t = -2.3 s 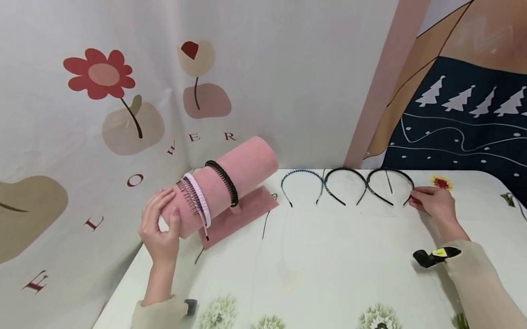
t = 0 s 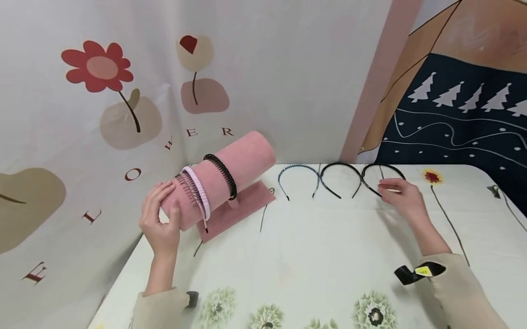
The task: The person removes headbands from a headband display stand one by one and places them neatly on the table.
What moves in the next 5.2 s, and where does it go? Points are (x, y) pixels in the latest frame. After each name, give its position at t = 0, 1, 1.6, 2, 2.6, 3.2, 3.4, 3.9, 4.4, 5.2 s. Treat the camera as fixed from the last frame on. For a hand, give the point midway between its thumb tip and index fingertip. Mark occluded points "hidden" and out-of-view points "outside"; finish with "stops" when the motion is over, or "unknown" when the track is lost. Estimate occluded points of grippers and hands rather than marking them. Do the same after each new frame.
black toothed headband: (223, 173) (223, 173) (223, 173) (229, 169) (249, 153) (268, 146) (270, 145) (276, 142) (289, 146) (306, 148)
right hand: (373, 185) (258, 195) (222, 205) (236, 196) (256, 174) (273, 161) (277, 160) (283, 156) (297, 159) (317, 162)

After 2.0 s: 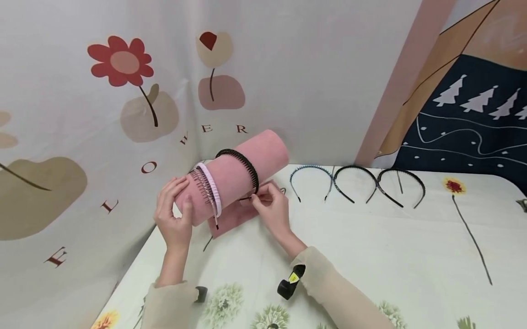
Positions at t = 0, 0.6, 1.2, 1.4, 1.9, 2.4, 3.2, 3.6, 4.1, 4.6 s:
black toothed headband: (242, 167) (262, 153) (282, 146) (284, 145) (290, 142) (303, 146) (321, 150) (331, 153) (339, 159) (352, 167)
right hand: (247, 195) (268, 174) (286, 161) (290, 160) (296, 156) (310, 160) (331, 164) (341, 167) (351, 172) (368, 175)

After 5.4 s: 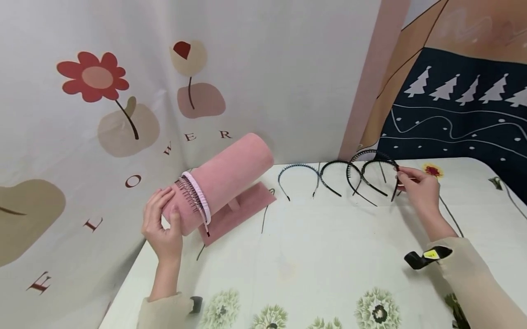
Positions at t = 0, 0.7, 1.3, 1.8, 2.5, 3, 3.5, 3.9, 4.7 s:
black toothed headband: (372, 175) (400, 176) (415, 173) (423, 172) hidden hidden (433, 174) stops
right hand: (395, 170) (424, 170) (442, 167) (449, 168) unknown

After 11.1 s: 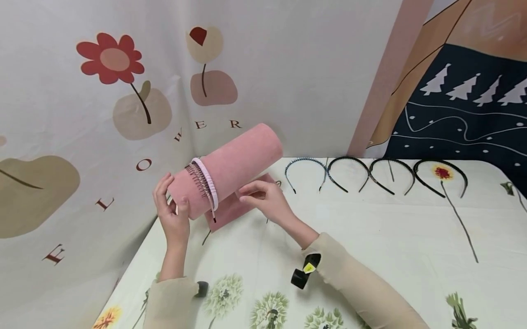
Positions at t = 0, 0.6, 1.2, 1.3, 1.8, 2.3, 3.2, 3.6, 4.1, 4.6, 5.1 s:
pale lilac headband: (209, 181) (209, 181) (223, 173) (228, 170) (253, 160) (266, 151) (267, 144) (270, 142) (277, 141) (287, 143) (295, 156)
right hand: (233, 196) (208, 198) (231, 196) (237, 194) (261, 182) (272, 171) (268, 161) (271, 158) (279, 154) (289, 153) (304, 164)

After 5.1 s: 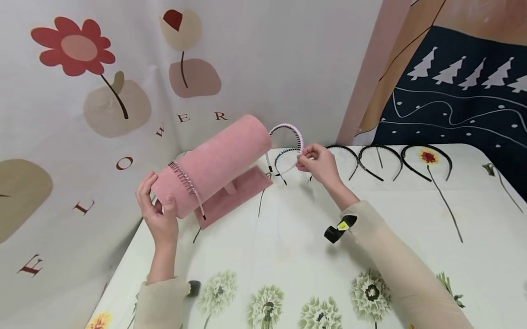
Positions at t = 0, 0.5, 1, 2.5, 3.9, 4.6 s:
pale lilac headband: (285, 148) (297, 175) (301, 204) (304, 207) stops
pink wire comb headband: (189, 183) (189, 183) (189, 183) (184, 179) (232, 151) (294, 139)
right hand: (294, 156) (310, 176) (316, 199) (174, 181) (242, 162) (316, 145)

